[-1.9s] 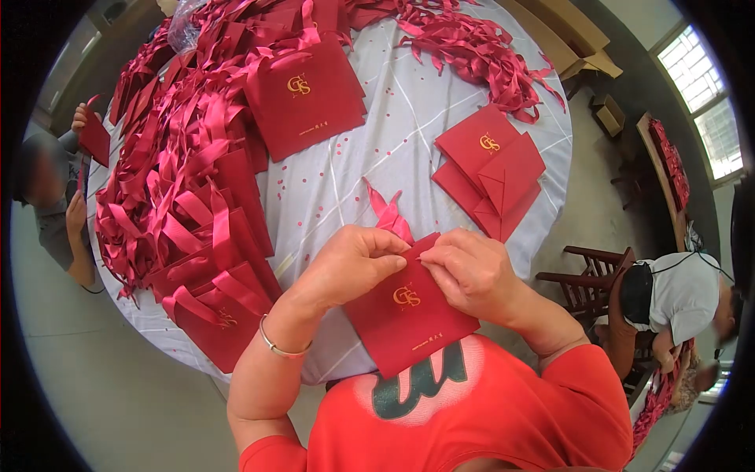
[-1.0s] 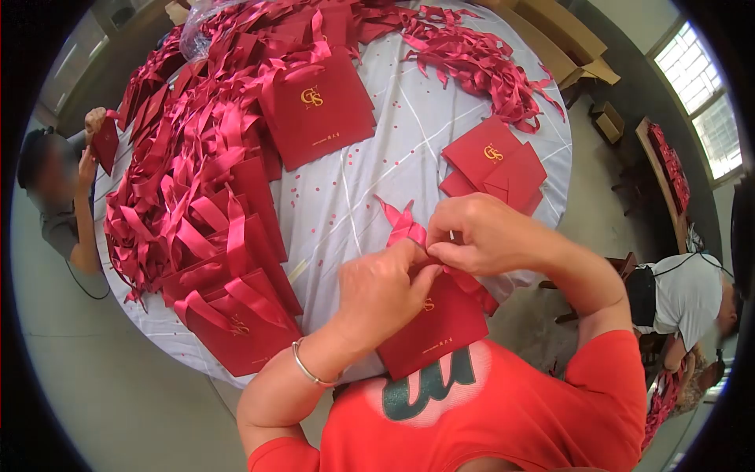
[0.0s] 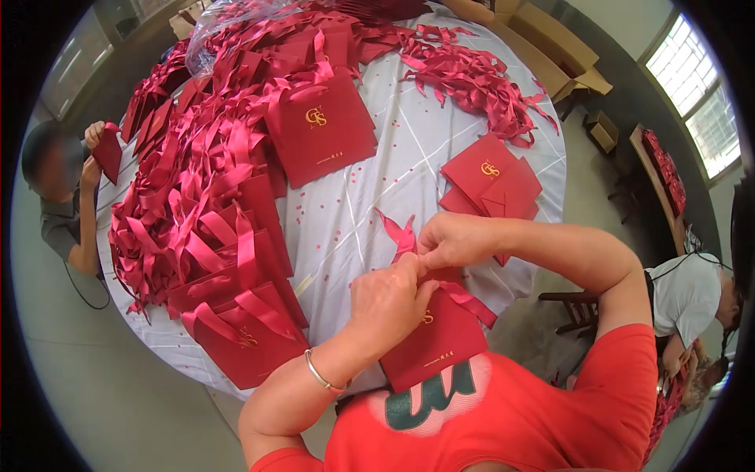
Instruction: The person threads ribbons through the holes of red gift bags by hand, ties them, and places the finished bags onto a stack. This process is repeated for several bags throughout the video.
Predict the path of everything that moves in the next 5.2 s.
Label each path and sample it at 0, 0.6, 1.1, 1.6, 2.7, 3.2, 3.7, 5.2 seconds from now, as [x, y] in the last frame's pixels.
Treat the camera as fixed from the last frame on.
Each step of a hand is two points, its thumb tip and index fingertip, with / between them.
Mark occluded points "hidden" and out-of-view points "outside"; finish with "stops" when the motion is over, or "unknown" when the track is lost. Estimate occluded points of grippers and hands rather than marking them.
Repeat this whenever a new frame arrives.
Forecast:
pink satin ribbon: [464, 299] [451, 302] [449, 302] [458, 291] [454, 299] [444, 264] [425, 289] [423, 296]
left hand: [434, 285]/[415, 276] [422, 286]/[406, 275] [421, 285]/[402, 274] [416, 280]/[398, 274] [403, 286]/[414, 278] [395, 285]/[402, 287] [396, 279]/[403, 284] [393, 293]/[409, 293]
right hand: [417, 271]/[431, 271] [383, 201]/[394, 201] [396, 197]/[401, 196] [485, 308]/[492, 301] [435, 282]/[429, 273] [449, 270]/[443, 261] [431, 294]/[431, 285] [433, 299]/[428, 292]

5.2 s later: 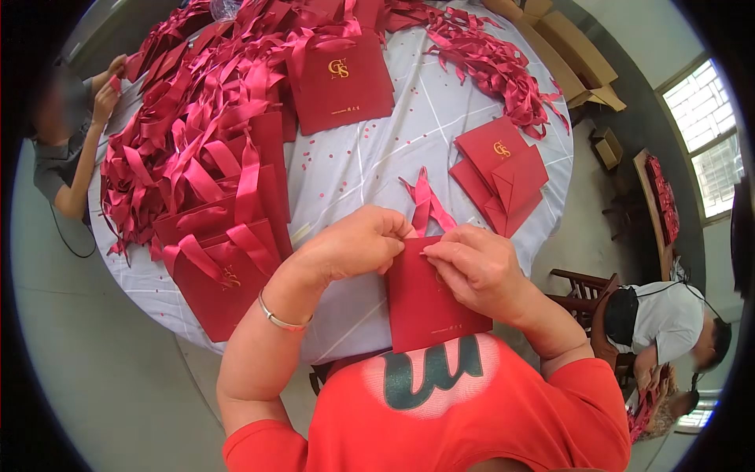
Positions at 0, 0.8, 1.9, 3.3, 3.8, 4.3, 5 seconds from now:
red gift bag with gold logo: [434, 297] [442, 297] [436, 301] [438, 310] [448, 299] [445, 301] [451, 300]
pink satin ribbon: [429, 255] [443, 253] [432, 256] [424, 265] [453, 300] [444, 306] [438, 284]
left hand: [396, 250]/[412, 253] [406, 249]/[417, 250] [404, 253]/[419, 257] [402, 263]/[417, 266] [416, 270]/[407, 256] [412, 286]/[404, 258] [409, 298]/[428, 276]
right hand: [438, 260]/[436, 251] [450, 257]/[451, 251] [441, 258]/[439, 251] [422, 263]/[418, 253] [418, 254]/[402, 252] [411, 264]/[393, 256] [409, 216]/[413, 198]

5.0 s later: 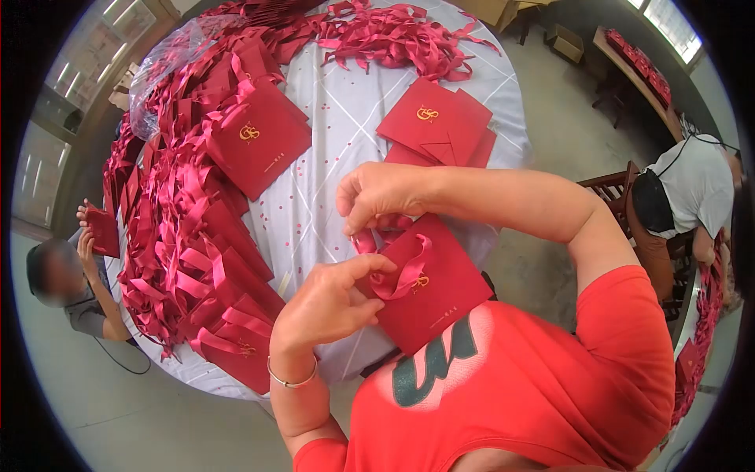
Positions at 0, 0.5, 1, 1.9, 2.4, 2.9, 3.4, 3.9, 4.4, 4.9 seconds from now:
red gift bag with gold logo: [426, 287] [422, 284] [423, 283] [402, 226] [263, 151] [255, 152] stops
red gift bag with gold logo: [435, 123] [435, 123] [435, 123] [435, 123] [435, 123] [435, 123] [453, 130] [434, 157] [380, 220] [384, 258]
pink satin ribbon: [405, 278] [392, 236] [388, 248] [358, 186] [241, 125] [228, 137] stops
left hand: [375, 305]/[385, 278] [383, 286]/[380, 272] [382, 287]/[370, 259] [324, 230]/[288, 212] [344, 239]/[310, 212] [350, 245]/[329, 222] [358, 251]/[342, 230] [366, 245]/[348, 219] [339, 225]/[336, 214] [328, 231]/[311, 208]
right hand: [346, 233]/[346, 214] [347, 206]/[347, 197] [340, 185]/[342, 174] [402, 169]/[394, 160] [263, 111]/[262, 103] [273, 111]/[278, 85] [399, 154]/[392, 124] [343, 177]/[352, 163] [347, 139]/[350, 133] [386, 205]/[383, 191]

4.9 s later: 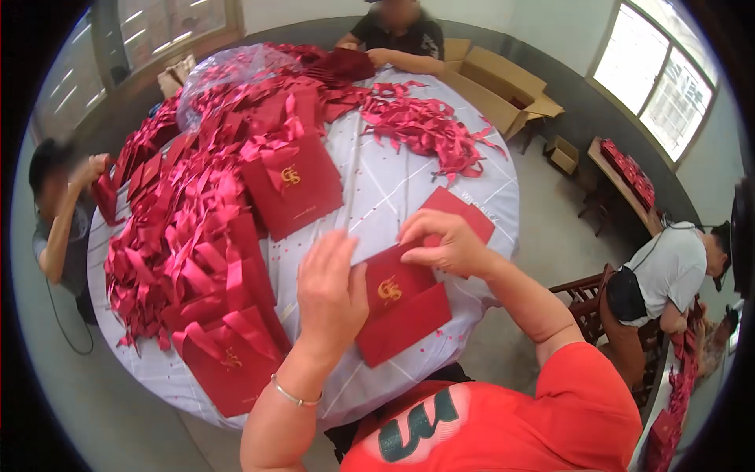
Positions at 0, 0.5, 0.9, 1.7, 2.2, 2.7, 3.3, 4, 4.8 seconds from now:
red gift bag with gold logo: [399, 301] [392, 316] [392, 326] [403, 330] [401, 325] [398, 333] [396, 335] [416, 331] [406, 343]
pink satin ribbon: hidden hidden [448, 161] [439, 225] [437, 231] [436, 244] [428, 304] [410, 299] [423, 304]
left hand: [357, 266]/[352, 240] [367, 284]/[364, 279] [380, 290]/[373, 286] [392, 306]/[403, 308] [390, 303]/[404, 305] [393, 309]/[401, 309] [399, 311]/[388, 306] [404, 310]/[393, 306] [400, 307]/[395, 306]
right hand: [406, 259]/[407, 247] [437, 171]/[436, 165] [443, 176]/[444, 172] [417, 287]/[415, 282] [419, 303]/[417, 294] [413, 311]/[416, 309] [396, 282]/[390, 278] [371, 248]/[371, 239] [452, 304]/[447, 297]

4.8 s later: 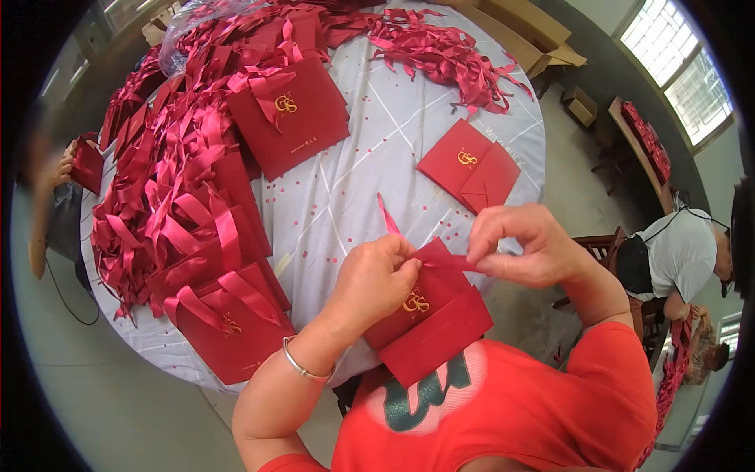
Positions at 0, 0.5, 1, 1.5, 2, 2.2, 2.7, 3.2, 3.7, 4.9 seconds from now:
red gift bag with gold logo: [426, 315] [424, 316] [425, 316] [435, 311] [447, 304] [447, 303] [443, 311] [441, 315] [446, 315] [454, 306]
pink satin ribbon: [446, 262] [474, 271] [464, 285] [442, 247] [455, 239] [447, 239] [431, 230] [432, 228] [426, 215] [454, 296]
left hand: [415, 259]/[409, 257] [412, 260]/[406, 258] [398, 260]/[396, 247] [395, 266]/[394, 256] [393, 268]/[406, 257] [390, 269]/[405, 269] [393, 268]/[407, 272] [394, 272]/[409, 273] [391, 277]/[404, 275] [408, 282]/[408, 262]
right hand: [481, 265]/[476, 256] [538, 293]/[527, 281] [457, 238]/[442, 229] [438, 249]/[431, 239] [459, 237]/[450, 227] [454, 234]/[445, 225] [436, 268]/[431, 260] [429, 277]/[428, 271] [417, 272]/[418, 263] [408, 265]/[391, 251]

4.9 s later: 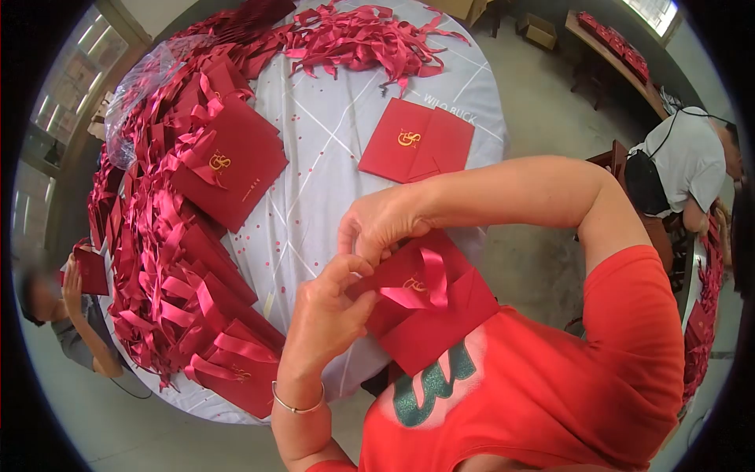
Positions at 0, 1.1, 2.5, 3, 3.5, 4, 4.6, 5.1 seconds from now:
pink satin ribbon: [427, 290] [397, 278] [377, 232] [373, 229] [378, 232] [384, 222] [383, 236] [388, 221]
left hand: [371, 293]/[364, 274] [373, 291]/[382, 287] [375, 287]/[379, 280] [372, 289]/[377, 281] [374, 288]/[376, 278] [381, 294]/[368, 279] [379, 286]/[379, 271] [376, 287]/[380, 262]
right hand: [368, 276]/[352, 264] [428, 272]/[432, 263] [338, 209]/[348, 201] [351, 212]/[362, 208] [345, 216]/[358, 203] [347, 185]/[359, 181] [380, 226]/[375, 214] [348, 200]/[335, 195]

